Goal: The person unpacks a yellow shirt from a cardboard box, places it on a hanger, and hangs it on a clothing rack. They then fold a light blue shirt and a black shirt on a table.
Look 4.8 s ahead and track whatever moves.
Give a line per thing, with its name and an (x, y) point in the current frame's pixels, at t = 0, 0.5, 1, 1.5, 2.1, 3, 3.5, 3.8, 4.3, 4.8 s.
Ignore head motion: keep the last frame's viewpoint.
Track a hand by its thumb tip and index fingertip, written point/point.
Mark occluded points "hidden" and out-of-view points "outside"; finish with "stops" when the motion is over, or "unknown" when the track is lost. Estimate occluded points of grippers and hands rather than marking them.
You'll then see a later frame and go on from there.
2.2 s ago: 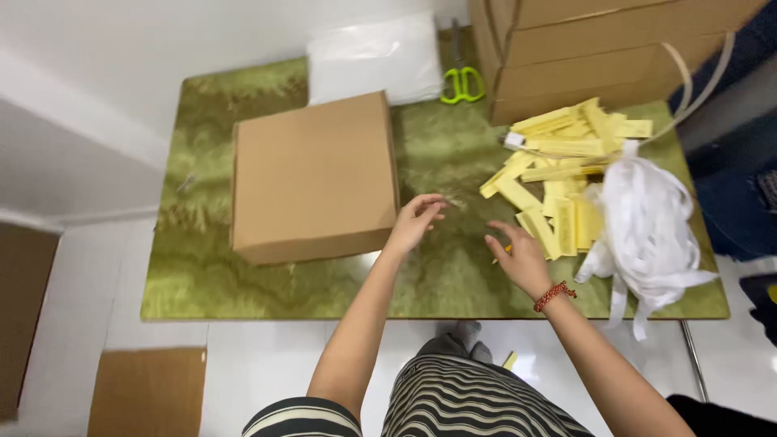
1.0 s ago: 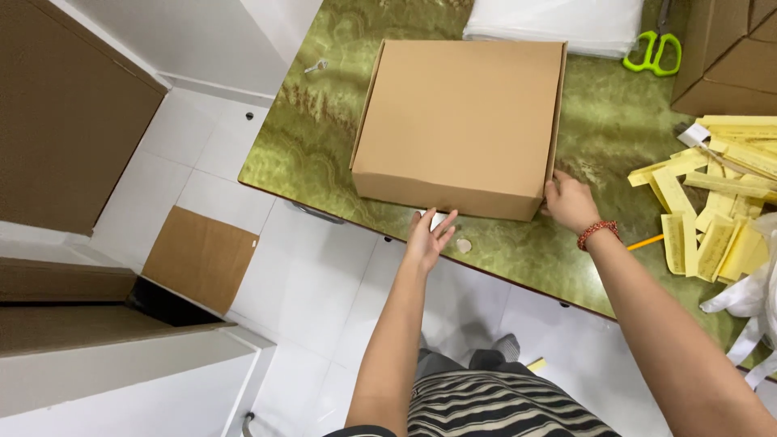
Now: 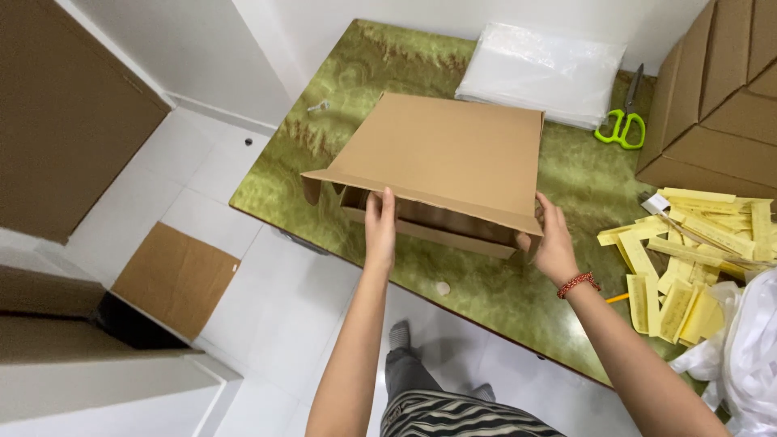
brown cardboard box with hinged lid: (437, 172) (455, 136) (471, 110) (464, 124) (467, 131) stops
clear plastic zip bag: hidden (458, 164) (458, 164) (458, 157) (453, 161) (469, 137) (437, 205) (437, 213) (432, 213) (431, 217)
left hand: (388, 183)/(377, 181) (406, 33)/(394, 30) (415, 44)/(421, 32) (404, 165)/(395, 112) (372, 154)/(403, 115) (371, 69)/(370, 61) (347, 158)/(355, 152) (344, 223)/(345, 207) (391, 289)/(396, 281) (488, 312)/(479, 329)
right hand: (520, 236)/(537, 193) (535, 145)/(551, 128) (559, 99)/(565, 115) (549, 65)/(570, 44) (499, 191)/(514, 147) (564, 108)/(572, 97) (520, 237)/(533, 223) (493, 292)/(493, 286) (475, 303)/(472, 310) (487, 314)/(479, 317)

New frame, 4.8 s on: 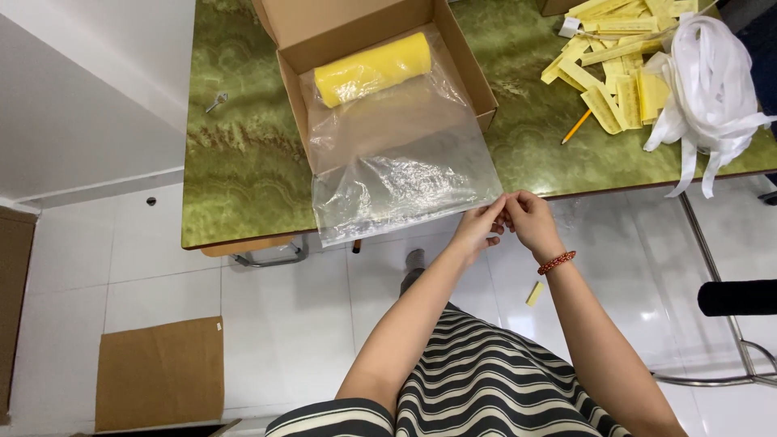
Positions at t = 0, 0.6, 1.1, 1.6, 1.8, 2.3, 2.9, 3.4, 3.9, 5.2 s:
clear plastic zip bag: (398, 152) (402, 149) (404, 141) (407, 145) (409, 145) (408, 148) (421, 140) (421, 126) (421, 122) (429, 131)
yellow polo shirt: (373, 69) (373, 69) (373, 69) (373, 69) (373, 69) (373, 69) (373, 69) (373, 69) (373, 69) (393, 78)
left hand: (509, 194)/(507, 215) (425, 212)/(423, 226) (344, 235)/(345, 250) (436, 214)/(417, 197) (462, 215)/(455, 195) (433, 204)/(444, 191) (374, 162)/(363, 162) (361, 131)/(347, 138) (380, 149)/(359, 154) (304, 82)/(303, 77)
right hand: (506, 199)/(500, 206) (506, 196)/(501, 201) (519, 184)/(515, 190) (524, 183)/(520, 188) (525, 180)/(522, 187) (529, 175)/(527, 185) (466, 188)/(486, 165) (466, 169)/(475, 168) (406, 141)/(408, 90) (359, 53)/(374, 75)

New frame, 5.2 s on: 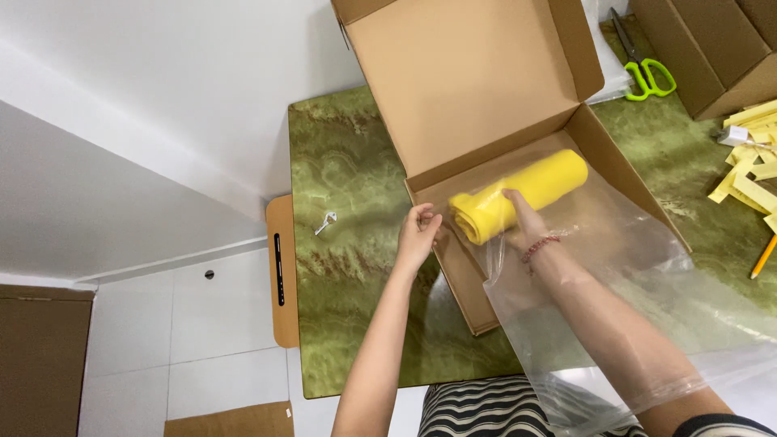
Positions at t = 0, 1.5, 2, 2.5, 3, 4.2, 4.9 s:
clear plastic zip bag: (607, 285) (500, 233) (528, 226) (526, 223) (520, 215) (514, 196) (514, 196)
yellow polo shirt: (520, 194) (674, 273) outside (763, 328) outside outside outside
left hand: (439, 218)/(431, 207) (376, 256)/(381, 244) (404, 251)/(414, 239) (407, 246)/(405, 236) (440, 290)/(401, 291) outside outside
right hand: (499, 183)/(502, 195) (691, 273)/(655, 262) outside (775, 354)/outside outside outside outside

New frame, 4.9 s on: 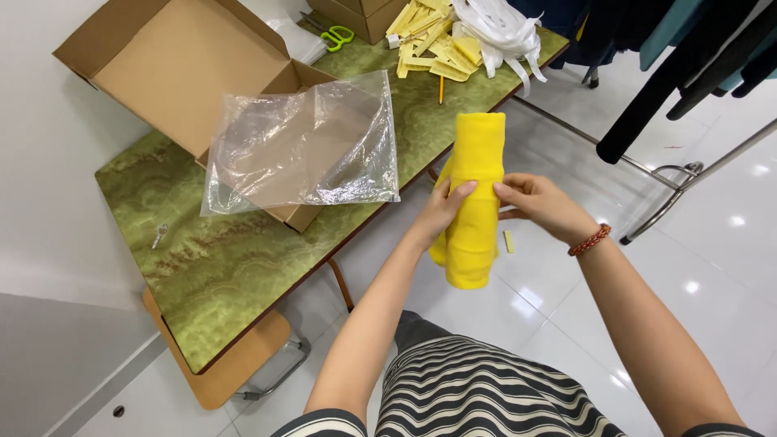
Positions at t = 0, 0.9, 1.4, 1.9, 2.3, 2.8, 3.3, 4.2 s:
yellow polo shirt: (474, 200) (500, 209) (513, 217) (493, 200) (512, 209) (539, 197) (652, 92) outside
left hand: (479, 178)/(475, 177) (495, 175)/(492, 183) (486, 184)/(485, 169) (507, 179)/(477, 177) (518, 179)/(493, 175) (534, 141)/(534, 151) (680, 41)/(691, 25) outside
right hand: (490, 186)/(483, 188) (515, 201)/(505, 206) (509, 183)/(501, 196) (506, 191)/(510, 165) (500, 190)/(517, 178) (579, 162)/(564, 146) (672, 61)/(659, 43) outside

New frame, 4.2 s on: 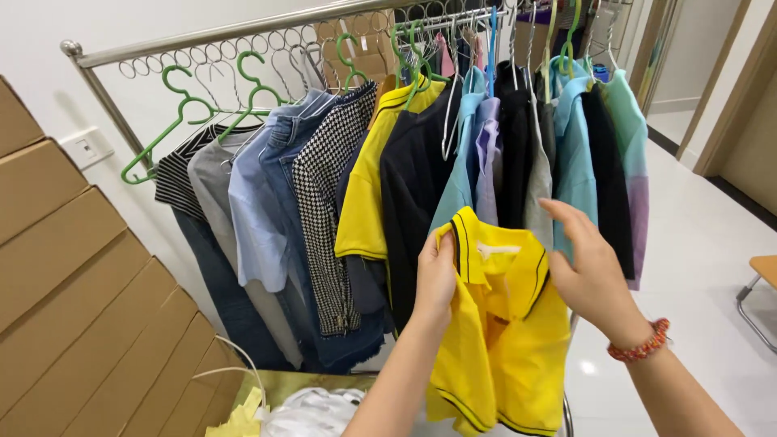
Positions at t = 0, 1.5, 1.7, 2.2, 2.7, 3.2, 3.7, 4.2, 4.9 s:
yellow polo shirt: (498, 322) (504, 323) (516, 365) (520, 427) (510, 421) (501, 414) outside outside outside
silver wire hanger: (452, 109) (524, 189) (557, 248) (582, 328) (655, 370) (573, 385) (561, 385) (596, 395) (624, 431)
left hand: (446, 232)/(462, 227) (501, 245)/(509, 246) (523, 279)/(537, 280) (543, 351)/(549, 354) (527, 348)/(534, 356) (454, 334)/(444, 329) (498, 376)/(478, 373) (532, 392)/(533, 402) (494, 310)/(499, 308)
right hand: (562, 257)/(541, 204) (570, 271)/(549, 253) (589, 339)/(564, 320) (643, 323)/(608, 316) (659, 318)/(645, 352) (596, 341)/(585, 367) (592, 358)/(592, 389) (632, 384)/(620, 396) outside

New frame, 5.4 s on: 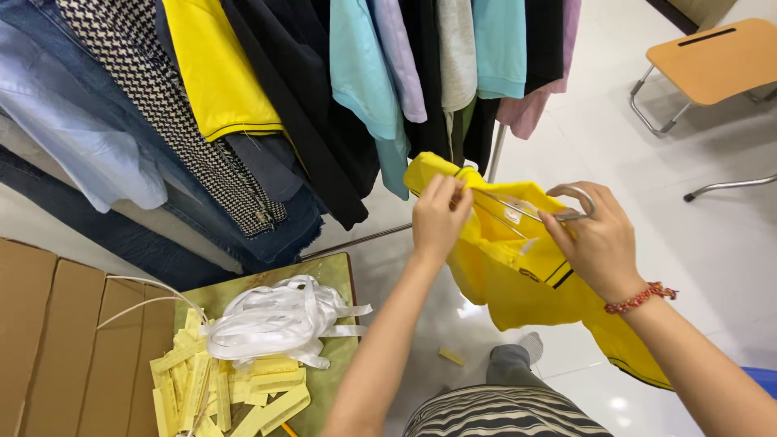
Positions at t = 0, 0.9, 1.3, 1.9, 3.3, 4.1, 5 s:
yellow polo shirt: (528, 261) (496, 256) (488, 245) (509, 243) (404, 144) (365, 141) (366, 113)
silver wire hanger: (534, 218) (515, 195) (490, 187) (470, 142) outside outside outside
left hand: (464, 190)/(461, 194) (424, 197)/(428, 190) (408, 191)/(413, 183) (395, 146)/(403, 137) (269, 29)/(248, 3) outside outside
right hand: (541, 210)/(555, 222) (609, 192)/(580, 199) (635, 196)/(661, 229) (683, 171)/(679, 173) (415, 97)/(396, 82) (359, 119)/(351, 101) (338, 79)/(331, 60)

